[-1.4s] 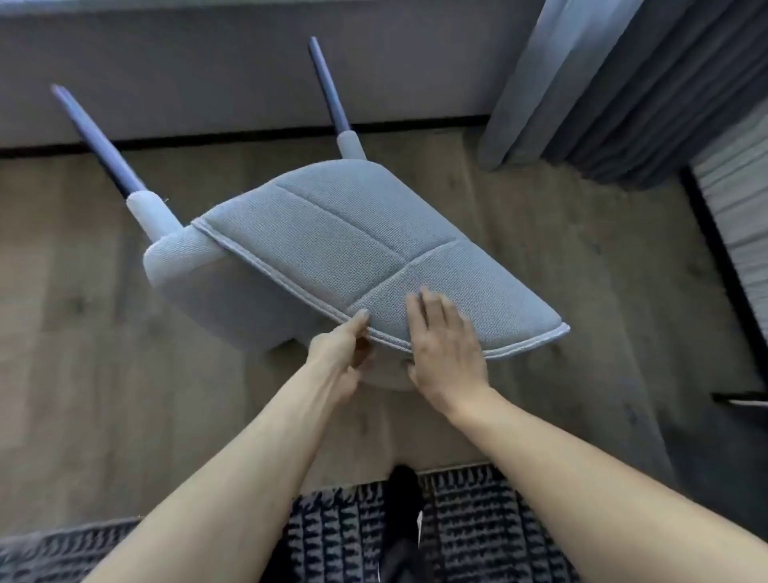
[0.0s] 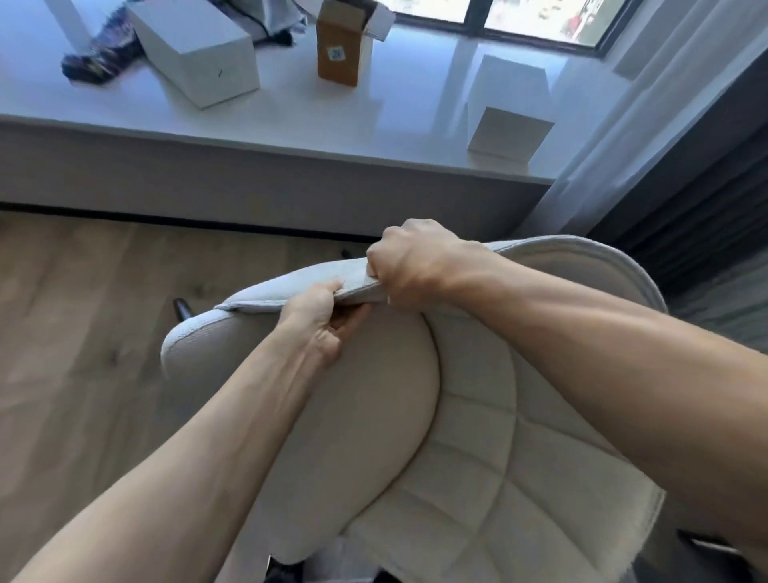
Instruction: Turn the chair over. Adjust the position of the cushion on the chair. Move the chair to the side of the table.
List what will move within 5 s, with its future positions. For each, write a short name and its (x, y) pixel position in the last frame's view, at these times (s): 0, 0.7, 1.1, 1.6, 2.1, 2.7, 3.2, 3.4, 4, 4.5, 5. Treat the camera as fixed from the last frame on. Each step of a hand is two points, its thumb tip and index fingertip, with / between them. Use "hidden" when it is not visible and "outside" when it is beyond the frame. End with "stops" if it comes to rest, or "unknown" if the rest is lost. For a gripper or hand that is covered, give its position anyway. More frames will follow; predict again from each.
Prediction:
light gray upholstered chair: (414, 415) (364, 302) (367, 287) (339, 252) (305, 232) (306, 219) (299, 220) (264, 215) (113, 236) outside outside
left hand: (349, 279)/(354, 278) (276, 184)/(284, 178) unknown
right hand: (394, 279)/(397, 276) (389, 346)/(398, 311) (413, 464)/(424, 402) (407, 416)/(393, 361) (367, 346)/(361, 322) (388, 322)/(380, 306) (389, 327)/(378, 317) (337, 346)/(326, 332) (169, 377)/(148, 360) outside outside

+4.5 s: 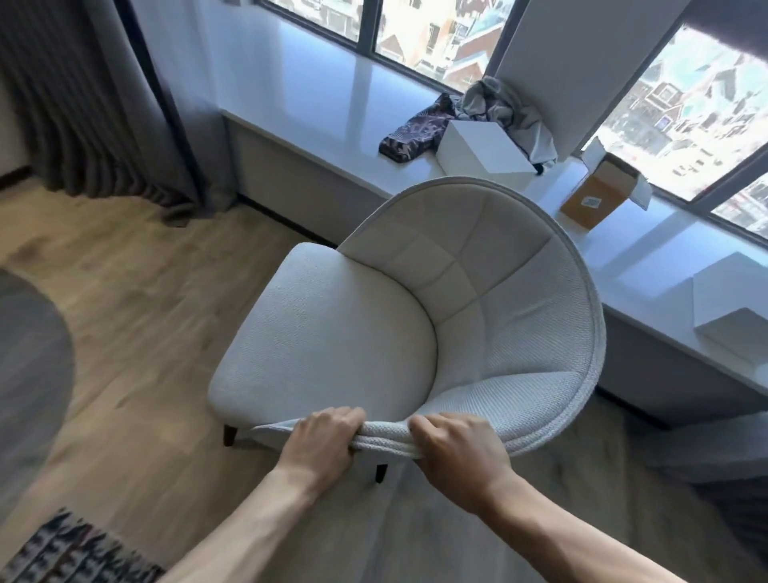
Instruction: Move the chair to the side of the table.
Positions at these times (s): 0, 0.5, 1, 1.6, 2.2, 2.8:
light gray upholstered chair: (410, 322) (384, 309) (390, 306) (308, 234) (31, 163) outside
left hand: (344, 433)/(355, 431) (310, 441)/(322, 417) (337, 418)/(339, 422) (238, 363)/(232, 358) outside outside
right hand: (429, 463)/(427, 447) (355, 413)/(392, 416) (497, 320)/(517, 325) (440, 225)/(442, 232) (175, 135)/(180, 138) (136, 114)/(156, 118)

